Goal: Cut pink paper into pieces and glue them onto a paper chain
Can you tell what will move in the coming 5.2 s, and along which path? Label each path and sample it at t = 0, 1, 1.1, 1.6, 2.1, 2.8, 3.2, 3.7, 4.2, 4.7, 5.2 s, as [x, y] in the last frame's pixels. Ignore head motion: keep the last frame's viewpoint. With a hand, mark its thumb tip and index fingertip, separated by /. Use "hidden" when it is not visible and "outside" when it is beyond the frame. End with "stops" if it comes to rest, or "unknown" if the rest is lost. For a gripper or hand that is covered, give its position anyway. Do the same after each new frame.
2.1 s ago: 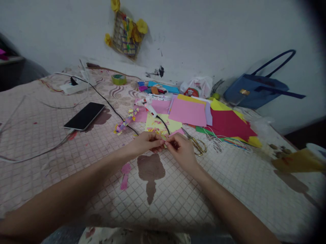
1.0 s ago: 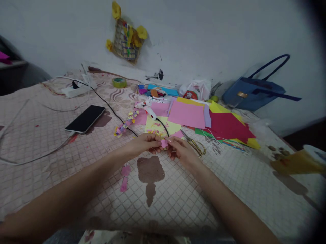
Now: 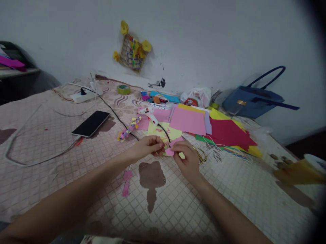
small pink paper flower cutout: [170, 152] [160, 149] [159, 149] [137, 139] [137, 141] [134, 133] [135, 136] stops
white hot glue gun: [151, 116] [151, 116] [151, 116] [151, 113] [161, 105] [157, 138] [153, 144] [152, 144] [152, 147] [153, 146] [155, 145]
left hand: [166, 146]/[164, 148] [161, 147]/[159, 152] [160, 150]/[157, 152] [136, 139]/[135, 140] [137, 139]/[134, 139] [134, 133]/[132, 137] [135, 135]/[134, 137] stops
right hand: [175, 151]/[170, 152] [164, 149]/[163, 154] [162, 149]/[162, 154] [151, 121]/[154, 118] [159, 110]/[161, 115] [158, 146]/[161, 148] [154, 152]/[158, 153] [154, 153]/[158, 154] [154, 154]/[156, 155] [154, 153]/[157, 154] [156, 153]/[159, 153]

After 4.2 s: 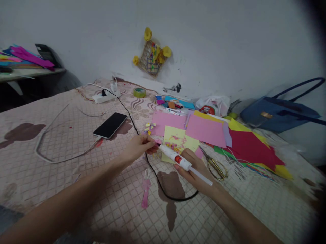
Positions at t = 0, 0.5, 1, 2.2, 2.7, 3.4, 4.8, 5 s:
small pink paper flower cutout: [157, 145] [158, 145] [158, 145] [153, 139] [154, 142] [175, 153] [199, 162] [199, 162]
pink paper tassel with white loop: [146, 190] [146, 190] [146, 190] [146, 190] [146, 190] [191, 162] [201, 164] [201, 164]
white hot glue gun: [175, 157] [175, 156] [177, 156] [170, 121] stops
left hand: [158, 143]/[156, 146] [159, 144]/[157, 147] [158, 144]/[156, 146] [152, 140]/[151, 141] [154, 142]/[152, 143] [175, 154]/[172, 156] [191, 165]/[198, 165] [190, 166]/[198, 164]
right hand: [177, 165]/[179, 166] [177, 164]/[180, 165] [179, 164]/[182, 165] [178, 131]/[177, 129] [150, 172]/[150, 172] [196, 159]/[196, 156] [209, 163]/[212, 162] [209, 164]/[212, 163]

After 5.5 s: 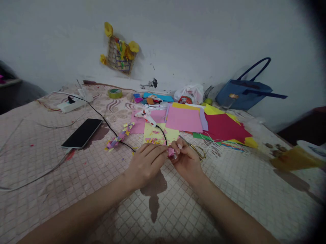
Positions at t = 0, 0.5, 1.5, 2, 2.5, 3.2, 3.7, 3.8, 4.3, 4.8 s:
small pink paper flower cutout: [171, 152] [171, 152] [165, 158] [163, 160] [165, 158] [162, 157] stops
pink paper tassel with white loop: [172, 154] [173, 154] [160, 162] [160, 163] [161, 161] [157, 162] [157, 161] [157, 161] [155, 163] [154, 162]
left hand: [164, 159]/[170, 155] [165, 160]/[170, 155] [167, 156]/[165, 158] [168, 160]/[163, 165] [165, 155]/[165, 157] [163, 154]/[161, 161] [162, 154]/[162, 159] [163, 156]/[162, 159] [162, 156]/[158, 163] [162, 153]/[159, 162]
right hand: [179, 151]/[182, 150] [179, 151]/[182, 151] [175, 156]/[176, 155] [173, 157]/[174, 156] [175, 155]/[176, 153] [172, 145]/[166, 146] [164, 153]/[166, 158] stops

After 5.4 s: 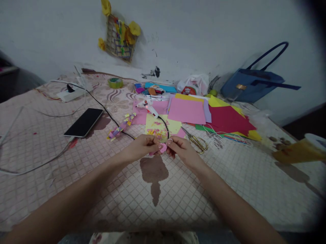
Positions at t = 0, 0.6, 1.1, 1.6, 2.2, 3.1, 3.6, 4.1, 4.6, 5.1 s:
small pink paper flower cutout: [163, 147] [162, 148] [162, 148] [162, 149] [161, 150] [160, 151] [163, 145] [164, 138] [173, 118] [167, 119]
pink paper tassel with white loop: [157, 151] [158, 151] [158, 151] [157, 152] [158, 151] [154, 152] [157, 148] [160, 143] [172, 122] [164, 127]
left hand: [164, 147]/[158, 153] [164, 147]/[160, 152] [164, 147]/[161, 152] [164, 146]/[161, 152] [164, 154]/[160, 153] [161, 144]/[159, 155] [163, 142]/[162, 149] [160, 149]/[161, 147] [154, 130]/[154, 127] [173, 120]/[170, 121]
right hand: [167, 141]/[168, 149] [164, 146]/[166, 151] [162, 152]/[165, 152] [165, 145]/[166, 150] [164, 147]/[165, 151] [162, 152]/[165, 154] [169, 142]/[171, 146] [173, 130]/[171, 132] [178, 113]/[178, 114] [168, 111]/[169, 111]

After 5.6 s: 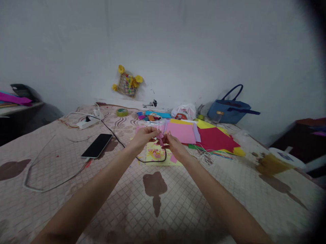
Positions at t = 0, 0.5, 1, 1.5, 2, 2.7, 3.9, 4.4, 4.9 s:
small pink paper flower cutout: [160, 136] [159, 138] [157, 138] [150, 151] [153, 149] [143, 143] [142, 163] stops
pink paper tassel with white loop: [161, 141] [160, 143] [158, 145] [152, 158] [157, 157] [143, 149] [142, 169] stops
left hand: [162, 132]/[159, 136] [161, 131]/[160, 135] [160, 132]/[158, 135] [155, 143]/[154, 146] [155, 142]/[153, 144] [147, 138]/[145, 140] [142, 149]/[141, 149] [145, 148]/[144, 148] [143, 157]/[142, 157]
right hand: [167, 133]/[161, 140] [161, 147]/[160, 148] [160, 156]/[159, 159] [165, 158]/[164, 162] [158, 164]/[154, 171] [216, 147]/[209, 153] [193, 143]/[193, 145] [191, 146]/[191, 147] [173, 155]/[170, 155]

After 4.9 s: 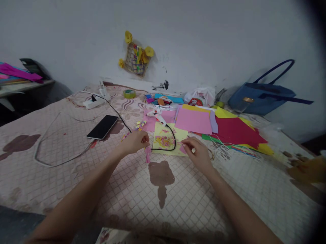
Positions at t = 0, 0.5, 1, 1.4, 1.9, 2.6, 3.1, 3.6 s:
small pink paper flower cutout: [148, 150] [147, 151] [165, 140] [169, 142] [167, 143] [168, 144] stops
pink paper tassel with white loop: [148, 157] [148, 157] [161, 145] [165, 150] [164, 148] [166, 152] stops
left hand: [149, 144]/[148, 144] [146, 134]/[144, 137] [161, 140]/[161, 144] [167, 147]/[165, 150] [166, 145]/[165, 147] [168, 149]/[166, 153] [168, 148]/[166, 152] [166, 150]/[164, 153]
right hand: [184, 145]/[181, 144] [148, 150]/[151, 147] [169, 139]/[171, 142] [172, 140]/[173, 141] [176, 141]/[171, 145] [169, 147]/[170, 147] [169, 147]/[170, 150] [168, 147]/[168, 152]

